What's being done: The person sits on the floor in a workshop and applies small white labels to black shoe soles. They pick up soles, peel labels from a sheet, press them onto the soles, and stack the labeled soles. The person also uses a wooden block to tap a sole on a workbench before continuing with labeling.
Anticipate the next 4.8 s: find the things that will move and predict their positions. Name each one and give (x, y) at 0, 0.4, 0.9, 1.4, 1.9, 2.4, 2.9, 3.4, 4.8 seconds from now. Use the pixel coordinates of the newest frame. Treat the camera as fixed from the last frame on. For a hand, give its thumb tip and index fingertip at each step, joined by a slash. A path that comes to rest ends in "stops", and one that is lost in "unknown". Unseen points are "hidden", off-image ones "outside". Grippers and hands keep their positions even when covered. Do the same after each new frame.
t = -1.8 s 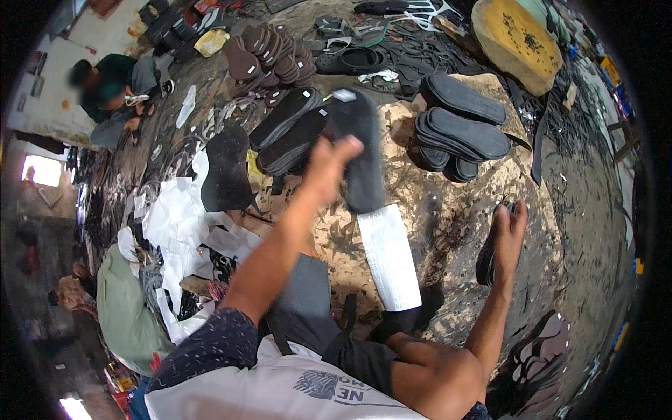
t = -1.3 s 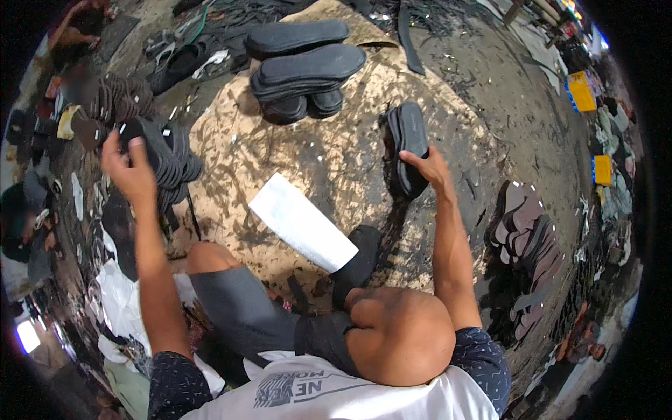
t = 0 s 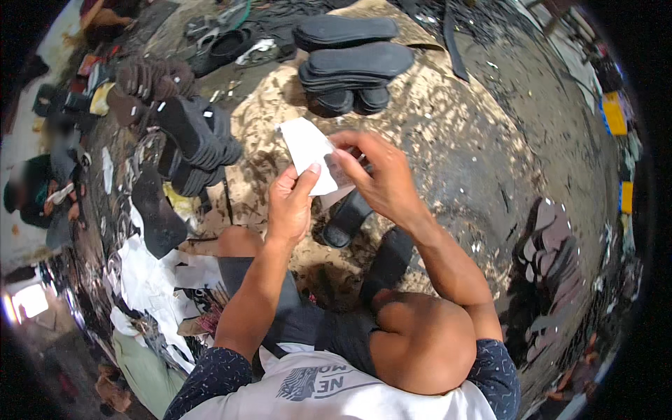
white label sheet: (313, 155) (332, 149) (338, 154) (392, 249) (388, 259) (395, 250) (367, 161) (377, 142) (355, 165)
stack of black soles: (348, 216) (348, 216) (348, 216) (374, 188) (363, 198) (375, 188) (446, 188) stops
left hand: (314, 167)/(320, 155) (333, 165)/(332, 152) (326, 172)/(338, 165) (367, 228)/(361, 227) (359, 245)/(355, 241) (374, 230)/(372, 227) (327, 166)/(337, 162) (356, 170)/(352, 151) (312, 203)/(322, 197)
right hand: (341, 155)/(342, 141) (353, 156)/(356, 149) (381, 155)/(395, 126) (398, 169)/(413, 156) (402, 164)/(401, 175) (397, 172)/(404, 160) (448, 146)/(453, 131) (367, 167)/(372, 159) (393, 170)/(409, 156)

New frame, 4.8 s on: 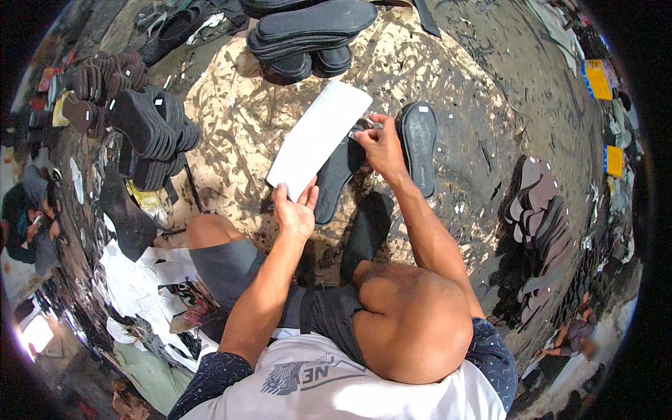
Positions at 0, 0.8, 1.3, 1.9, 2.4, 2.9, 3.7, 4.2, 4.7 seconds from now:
white label sheet: (318, 136) (302, 140) (302, 135) (296, 140) (298, 148) (267, 142) (240, 144) stops
stack of black soles: (336, 178) (327, 183) (330, 186) (329, 197) (325, 206) (331, 196) (423, 139) (394, 117) (375, 121)
left hand: (278, 183)/(288, 175) (268, 188)/(278, 179) (270, 180)/(273, 173) (268, 189)/(278, 180) (267, 195)/(274, 188) (245, 195)/(257, 184) (337, 156)/(337, 146) (337, 136)/(317, 104) (332, 148)/(299, 118)
right hand: (359, 137)/(375, 120) (352, 136)/(362, 129) (337, 149)/(346, 130) (331, 155)/(331, 144) (321, 182)/(333, 155) (332, 176)/(347, 146) (427, 119)/(453, 112) (389, 126)/(413, 90) (386, 154)/(402, 107)

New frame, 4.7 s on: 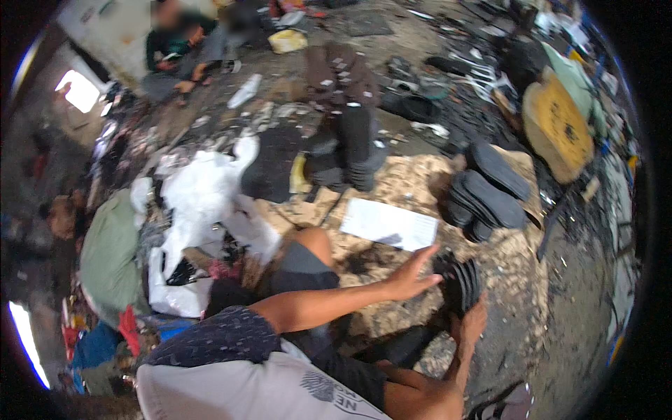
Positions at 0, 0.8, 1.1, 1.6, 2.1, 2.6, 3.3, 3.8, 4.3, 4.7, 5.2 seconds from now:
white label sheet: (390, 225) (390, 225) (390, 225) (390, 225) (390, 225) (390, 225) (386, 223) (393, 220) (436, 228) (469, 275) (456, 264)
stack of black soles: (462, 287) (314, 145) (321, 147) stops
stack of black soles: (487, 201) (487, 201) (482, 198) (441, 265) (426, 285) (425, 301) stops
stack of black soles: (498, 170) (498, 170) (498, 170) (498, 170) (492, 173) (395, 261) (392, 277) stops
left hand: (439, 281)/(436, 247) (307, 137)/(303, 153) (299, 133)/(290, 128) (417, 286)/(427, 246) (423, 301)/(408, 269) (390, 245)/(388, 226) (346, 218)/(334, 203) (354, 227)/(345, 206) (422, 221)/(423, 216) (449, 267)/(452, 268) (444, 273)/(449, 266)
right hand: (451, 311)/(485, 291) (514, 231)/(516, 231) (510, 213)/(510, 215) (492, 229)/(495, 218) (519, 187)/(521, 192) (453, 280)/(462, 276) (461, 289)/(476, 285) (451, 266)/(465, 258) (474, 269)/(501, 252) (494, 275)/(508, 258) (457, 279)/(460, 276)

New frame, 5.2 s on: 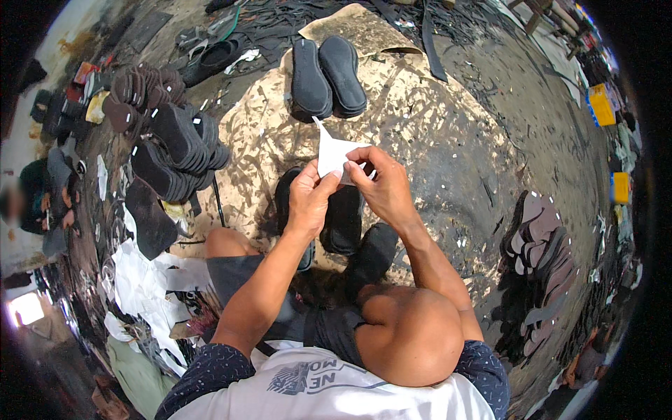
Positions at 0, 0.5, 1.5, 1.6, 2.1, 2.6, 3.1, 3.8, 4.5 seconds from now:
white label sheet: (337, 153) (334, 148) (387, 224) (390, 224) (394, 242) (389, 237) (420, 213) (439, 243) (393, 183)
stack of black soles: (342, 218) (342, 218) (347, 181) (349, 185) (349, 201) (349, 193) (406, 158) (424, 165) (424, 165)
left hand: (335, 171)/(336, 159) (335, 168)/(335, 157) (367, 226)/(361, 224) (366, 230)/(361, 229) (363, 256)/(358, 252) (364, 242)/(360, 238) (373, 211)/(372, 193) (421, 235)/(413, 215) (365, 190)/(365, 191)
right hand: (351, 166)/(355, 160) (348, 168)/(354, 138) (345, 150)/(351, 127) (355, 143)/(363, 125) (349, 161)/(357, 166) (357, 158)/(363, 154) (411, 140)/(411, 129) (453, 179)/(462, 166) (425, 159)/(433, 131)

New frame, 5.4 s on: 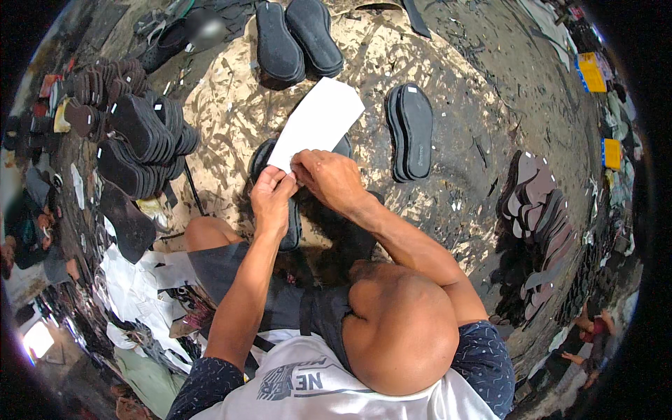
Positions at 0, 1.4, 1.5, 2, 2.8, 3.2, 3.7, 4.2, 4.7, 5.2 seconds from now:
white label sheet: (317, 124) (189, 111) (193, 112) (196, 119) stops
stack of black soles: (342, 150) (342, 150) (316, 172) (323, 173) (334, 174) (339, 175) (384, 158) (384, 134) (380, 154) (84, 159)
left hand: (292, 174)/(288, 166) (189, 163)/(177, 156) (213, 174)/(181, 172) (348, 221)/(344, 195) (332, 217)/(315, 184) (339, 215)/(322, 181) (372, 203)/(360, 170) (342, 177)/(342, 161) (385, 186)/(389, 122) (85, 167)/(101, 160)
right hand: (301, 172)/(304, 167) (337, 124)/(343, 105) (328, 128)/(329, 107) (337, 123)/(341, 126) (369, 131)/(372, 131) (357, 141)/(366, 138) (390, 135)/(404, 112) (380, 135)/(422, 96) (372, 171)/(406, 118) (373, 102)/(395, 67)

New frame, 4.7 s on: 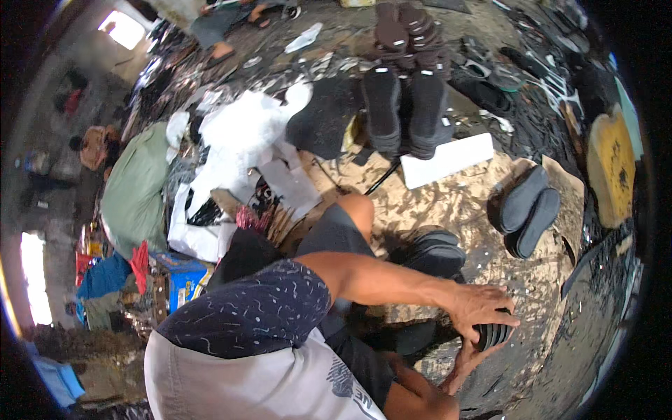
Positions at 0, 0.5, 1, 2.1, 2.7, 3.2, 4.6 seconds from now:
stack of black soles: (491, 328) (417, 74) (408, 82) stops
torn white label sheet: hidden hidden hidden hidden hidden (273, 154) (392, 150)
left hand: (468, 342)/(514, 321) (378, 60)/(381, 71) (258, 114)/(254, 116) (272, 176)/(276, 182) (262, 175)/(254, 173) (272, 169)/(267, 170) (363, 137)/(386, 133)
right hand: (470, 325)/(511, 326) (518, 301)/(544, 300) (526, 304)/(545, 300) (536, 312)/(556, 310) (516, 344)/(531, 345) (518, 351)/(534, 354) (481, 189)/(484, 147)

